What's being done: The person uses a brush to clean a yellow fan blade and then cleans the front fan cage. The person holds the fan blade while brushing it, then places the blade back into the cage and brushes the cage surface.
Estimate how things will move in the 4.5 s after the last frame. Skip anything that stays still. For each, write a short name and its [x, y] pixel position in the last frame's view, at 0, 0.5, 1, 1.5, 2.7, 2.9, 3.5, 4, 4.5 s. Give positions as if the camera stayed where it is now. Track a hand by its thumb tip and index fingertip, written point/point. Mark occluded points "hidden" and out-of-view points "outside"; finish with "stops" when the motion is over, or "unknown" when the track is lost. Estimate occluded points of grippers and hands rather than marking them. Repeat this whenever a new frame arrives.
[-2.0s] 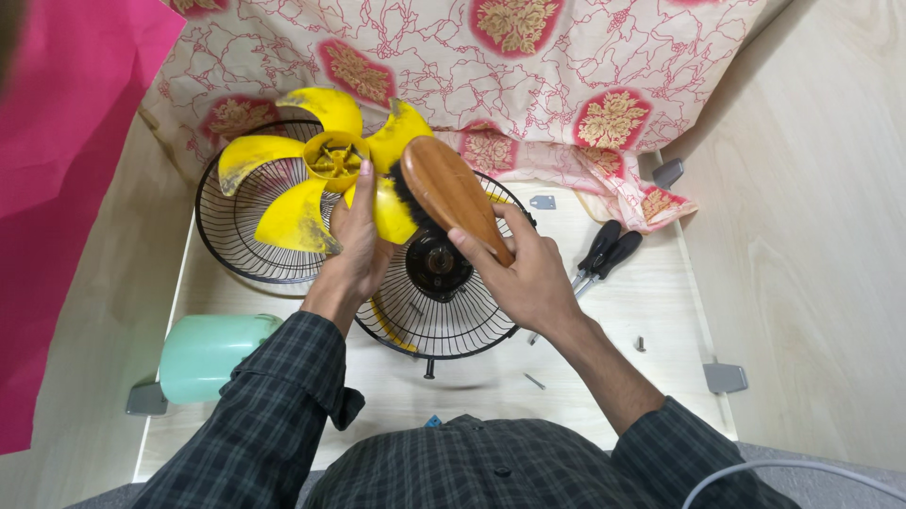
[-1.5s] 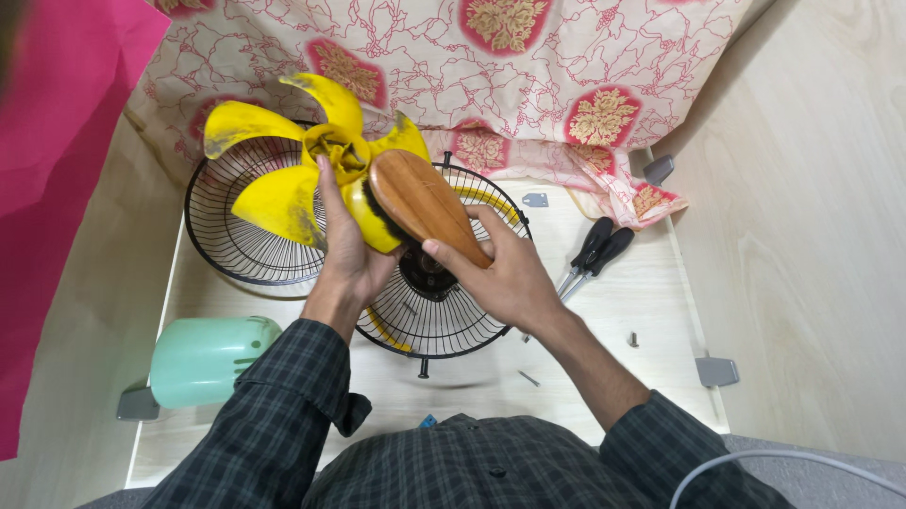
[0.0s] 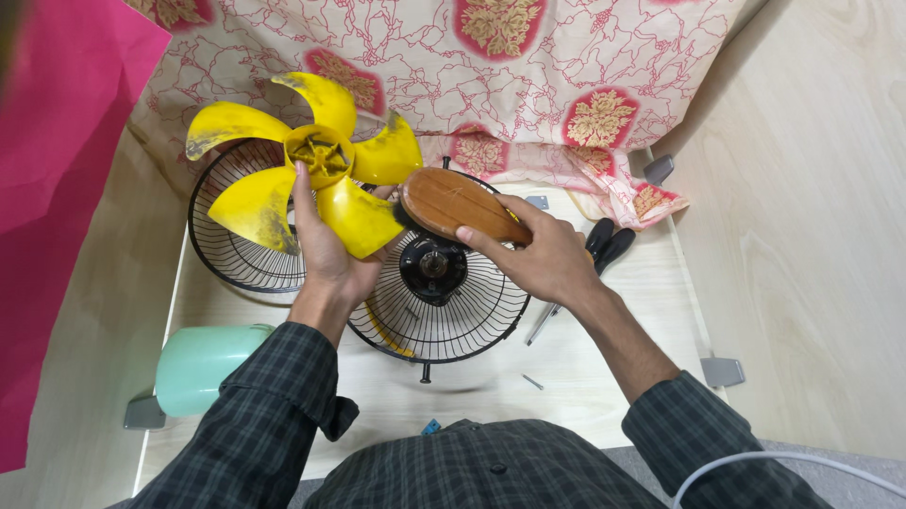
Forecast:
yellow fan blade: [319, 156] [328, 166] [363, 164] [324, 156] [368, 156] [354, 157] [377, 161] [387, 179] [415, 202]
wooden brush with black bristles: [474, 212] [452, 221] [423, 227] [476, 207] [428, 225] [455, 223] [433, 229] [521, 175] [525, 178]
left hand: [290, 165]/[367, 156] [298, 184]/[368, 165] [329, 181]/[402, 178] [291, 172]/[373, 161] [330, 176]/[406, 175] [315, 174]/[399, 171] [341, 181]/[413, 181] [373, 189]/[415, 194] [384, 192]/[427, 217]
right hand: [461, 239]/[497, 204] [445, 250]/[475, 212] [410, 258]/[447, 208] [464, 229]/[501, 200] [421, 259]/[464, 214] [444, 256]/[483, 233] [429, 263]/[466, 239] [501, 211]/[517, 219] [478, 234]/[494, 233]

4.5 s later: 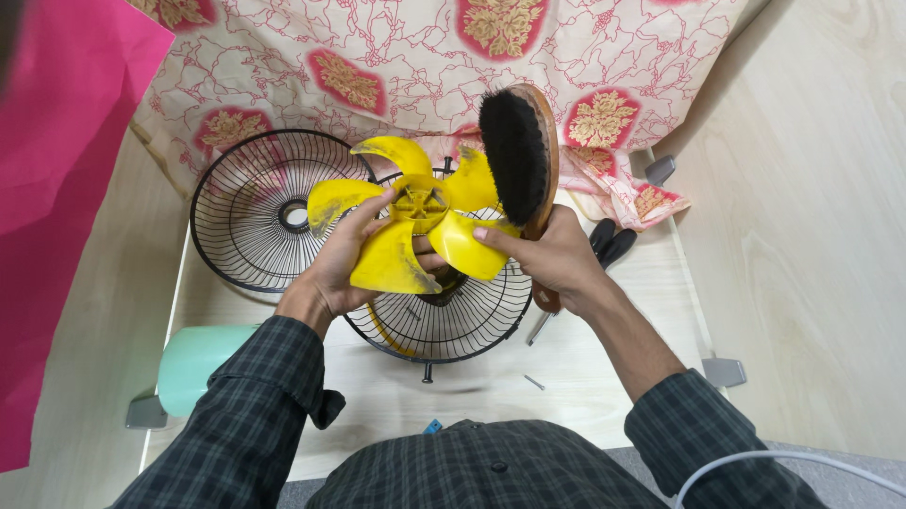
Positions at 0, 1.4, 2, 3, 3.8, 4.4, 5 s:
yellow fan blade: [418, 202] [390, 150] [403, 152] [381, 142] [397, 149] [363, 143] [387, 154]
wooden brush with black bristles: [528, 178] [445, 204] [440, 211] [469, 204] [442, 202] [514, 185] [503, 180]
left hand: [387, 192]/[430, 218] [368, 177]/[413, 166] [370, 181]/[425, 169] [355, 170]/[406, 154] [362, 180]/[418, 167] [336, 157]/[383, 158] [357, 167]/[409, 169]
right hand: [480, 235]/[497, 233] [464, 206]/[461, 258] [439, 243]/[466, 250] [460, 233]/[492, 243] [435, 239]/[465, 225] [511, 215]/[527, 229] [506, 203]/[509, 220]

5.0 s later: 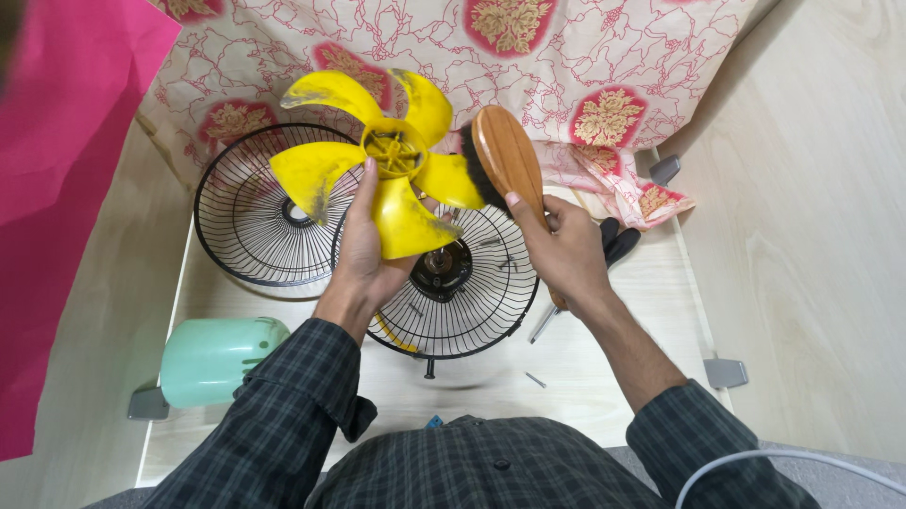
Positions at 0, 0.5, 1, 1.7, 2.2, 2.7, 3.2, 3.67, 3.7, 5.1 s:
yellow fan blade: [395, 148] [398, 152] [381, 146] [393, 168] [430, 210] [434, 220] [433, 178] [397, 194] [394, 193] [355, 173]
wooden brush with black bristles: [511, 177] [508, 172] [478, 210] [476, 216] [543, 186] [570, 177] [565, 185] [508, 212] [504, 212] [491, 222]
left hand: [365, 161]/[417, 164] [367, 166]/[419, 162] [355, 153]/[404, 155] [367, 177]/[407, 180] [396, 202]/[439, 232] [303, 183]/[422, 219] [320, 183]/[415, 180] [354, 187]/[422, 176] [355, 188]/[420, 175] [315, 167]/[366, 139]
right hand: [513, 200]/[515, 217] [510, 198]/[511, 213] [483, 245]/[493, 241] [485, 248]/[492, 252] [531, 209]/[535, 231] [520, 208]/[536, 201] [517, 207]/[534, 210] [471, 240]/[468, 241] [472, 239]/[468, 243] [498, 243]/[501, 261]

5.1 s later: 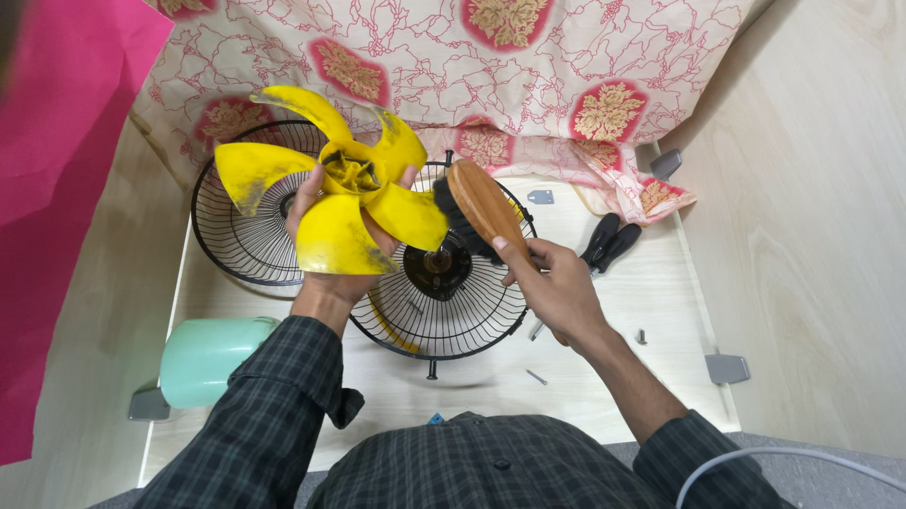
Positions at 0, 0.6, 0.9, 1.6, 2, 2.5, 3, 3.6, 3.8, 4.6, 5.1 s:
yellow fan blade: [351, 173] [354, 180] [385, 186] [409, 198] [420, 218] [398, 209] [404, 210] [397, 219] [415, 229] [407, 187] [369, 184]
wooden brush with black bristles: [490, 221] [476, 233] [503, 197] [485, 187] [488, 186] [471, 214] [498, 188] [527, 171] [510, 193] [521, 210] [498, 210]
left hand: [309, 167]/[361, 138] [313, 175]/[360, 154] [350, 186]/[397, 170] [377, 186]/[420, 187] [384, 204]/[427, 200] [358, 196]/[405, 188] [366, 194]/[410, 188] [356, 189]/[412, 196] [378, 192]/[433, 207] [388, 211]/[427, 201] [318, 192]/[406, 170]
right hand: [497, 242]/[500, 260] [492, 264]/[496, 272] [509, 224]/[512, 233] [495, 205]/[497, 218] [497, 206]/[500, 218] [486, 240]/[483, 240] [510, 213]/[513, 219] [526, 190]/[523, 207] [495, 221]/[501, 233] [488, 227]/[487, 232] [478, 226]/[475, 239]

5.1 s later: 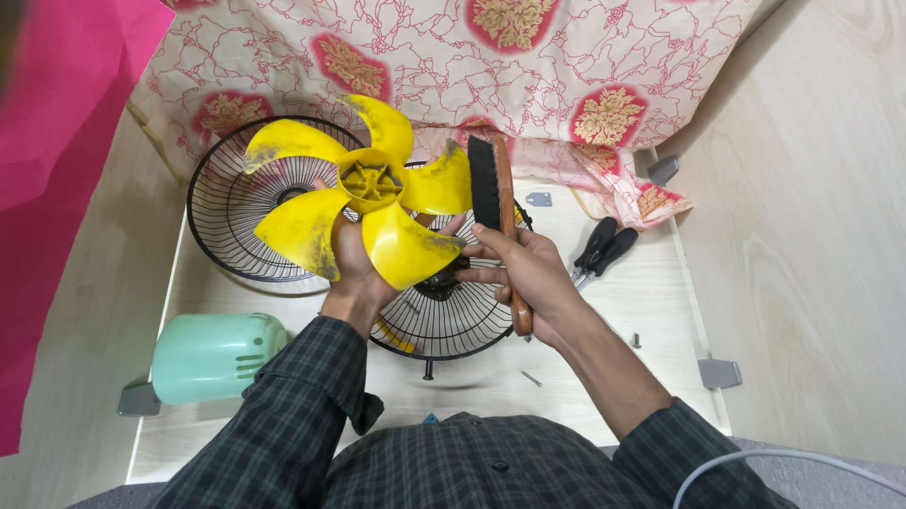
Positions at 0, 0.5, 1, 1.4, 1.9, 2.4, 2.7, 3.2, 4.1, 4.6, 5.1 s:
yellow fan blade: [371, 181] [364, 175] [389, 191] [349, 183] [387, 187] [376, 185] [395, 196] [352, 177] [380, 202] stops
wooden brush with black bristles: [500, 211] [487, 202] [492, 188] [459, 214] [499, 184] [488, 200] [500, 198] [528, 205] [524, 229] [529, 222] [519, 197]
left hand: [319, 188]/[408, 169] [320, 180]/[405, 169] [350, 191]/[435, 191] [295, 187]/[388, 173] [349, 192]/[432, 186] [337, 188]/[422, 186] [351, 192]/[437, 186] [295, 171]/[395, 148] [323, 188]/[425, 176] [327, 186]/[428, 178] [331, 187]/[428, 183]
right hand: [480, 226]/[476, 239] [494, 239]/[509, 223] [488, 213]/[494, 215] [471, 253]/[473, 226] [505, 215]/[505, 203] [494, 233]/[495, 223] [507, 224]/[504, 225] [525, 224]/[519, 236] [551, 185]/[520, 251] [507, 222]/[519, 253] [510, 216]/[541, 172]

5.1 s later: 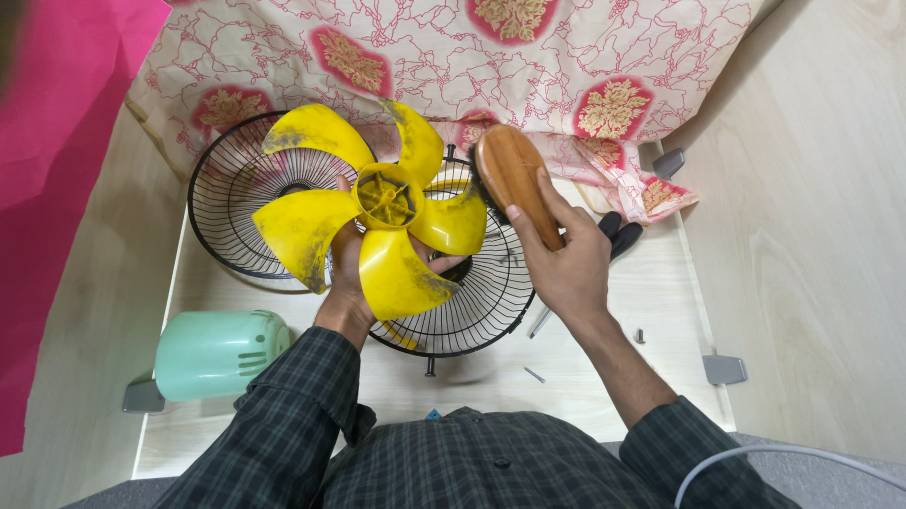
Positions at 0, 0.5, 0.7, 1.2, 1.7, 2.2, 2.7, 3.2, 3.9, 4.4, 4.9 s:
yellow fan blade: [386, 197] [375, 186] [377, 187] [370, 180] [376, 183] [369, 181] [369, 185] [390, 188] [434, 232] [429, 235] [412, 221]
wooden brush with black bristles: [521, 194] [479, 201] [533, 181] [464, 217] [503, 189] [484, 201] [463, 226] [481, 216] [486, 182] [492, 180] [482, 209]
left hand: [330, 185]/[429, 180] [326, 179]/[419, 168] [320, 175]/[422, 167] [314, 167]/[413, 165] [320, 170]/[420, 161] [314, 178]/[411, 165] [314, 178]/[411, 171] [350, 174]/[434, 174] [404, 204]/[441, 163] [401, 210]/[439, 169] [386, 199]/[425, 163]
right hand: [512, 213]/[543, 168] [490, 225]/[507, 184] [521, 205]/[556, 180] [479, 249]/[482, 218] [502, 223]/[536, 172] [494, 229]/[493, 213] [483, 251]/[477, 231] [497, 235]/[490, 236] [490, 197]/[491, 203] [492, 192]/[491, 202] [490, 223]/[492, 227]

